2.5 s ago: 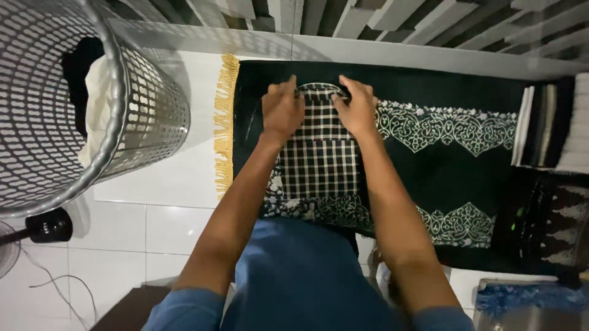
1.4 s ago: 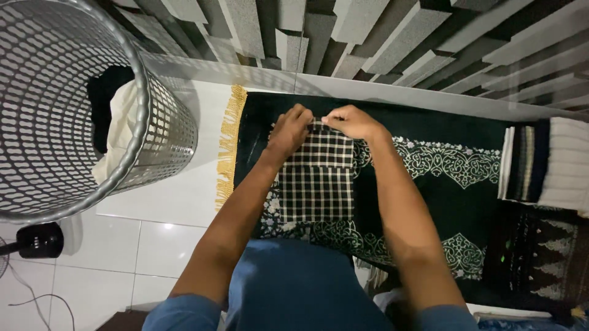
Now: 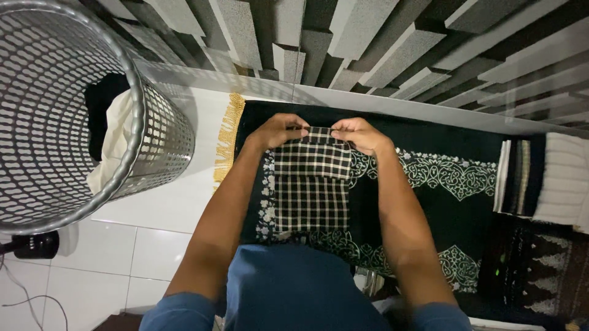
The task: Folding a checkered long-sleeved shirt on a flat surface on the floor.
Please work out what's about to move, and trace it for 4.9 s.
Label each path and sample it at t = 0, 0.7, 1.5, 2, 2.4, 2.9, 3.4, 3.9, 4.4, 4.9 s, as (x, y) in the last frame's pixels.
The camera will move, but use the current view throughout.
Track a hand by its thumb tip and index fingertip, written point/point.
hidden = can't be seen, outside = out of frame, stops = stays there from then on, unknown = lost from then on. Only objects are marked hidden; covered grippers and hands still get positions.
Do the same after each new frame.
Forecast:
left hand: (306, 133)/(305, 129) (281, 133)/(273, 129) (276, 190)/(271, 181) (284, 218)/(279, 206) (318, 197)/(311, 172) (314, 167)/(303, 146) (309, 177)/(291, 153) (290, 232)/(280, 222) (322, 215)/(317, 205) (314, 222)/(315, 216)
right hand: (333, 133)/(329, 134) (340, 137)/(344, 132) (345, 196)/(354, 184) (353, 221)/(359, 210) (318, 201)/(312, 181) (326, 182)/(330, 159) (325, 197)/(334, 176) (349, 214)/(352, 215) (350, 215)/(363, 217) (355, 199)/(340, 191)

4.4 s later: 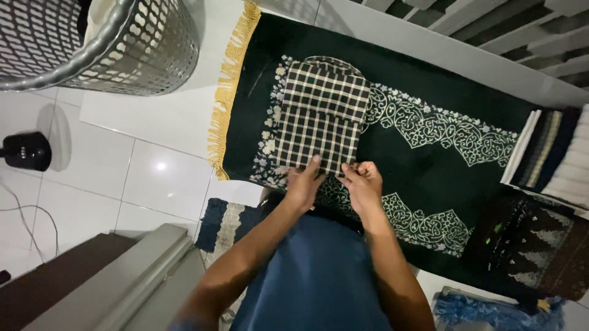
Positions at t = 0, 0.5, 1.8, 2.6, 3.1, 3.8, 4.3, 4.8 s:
black and white checkered shirt: (322, 116) (320, 131) (554, 167) outside outside outside stops
left hand: (317, 159)/(314, 150) (307, 163)/(310, 159) (525, 170)/(520, 144) outside/(583, 158) outside/(583, 148) outside outside outside/(585, 144)
right hand: (346, 166)/(359, 169) (354, 149)/(340, 139) outside outside outside outside outside outside

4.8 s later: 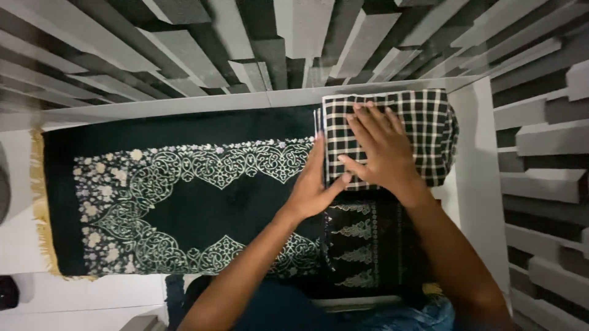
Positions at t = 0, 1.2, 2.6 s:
left hand: (346, 178)/(320, 136) (324, 193)/(312, 162) (259, 158)/(248, 140)
right hand: (341, 155)/(351, 117) (328, 142)/(337, 112) (319, 134)/(334, 110)

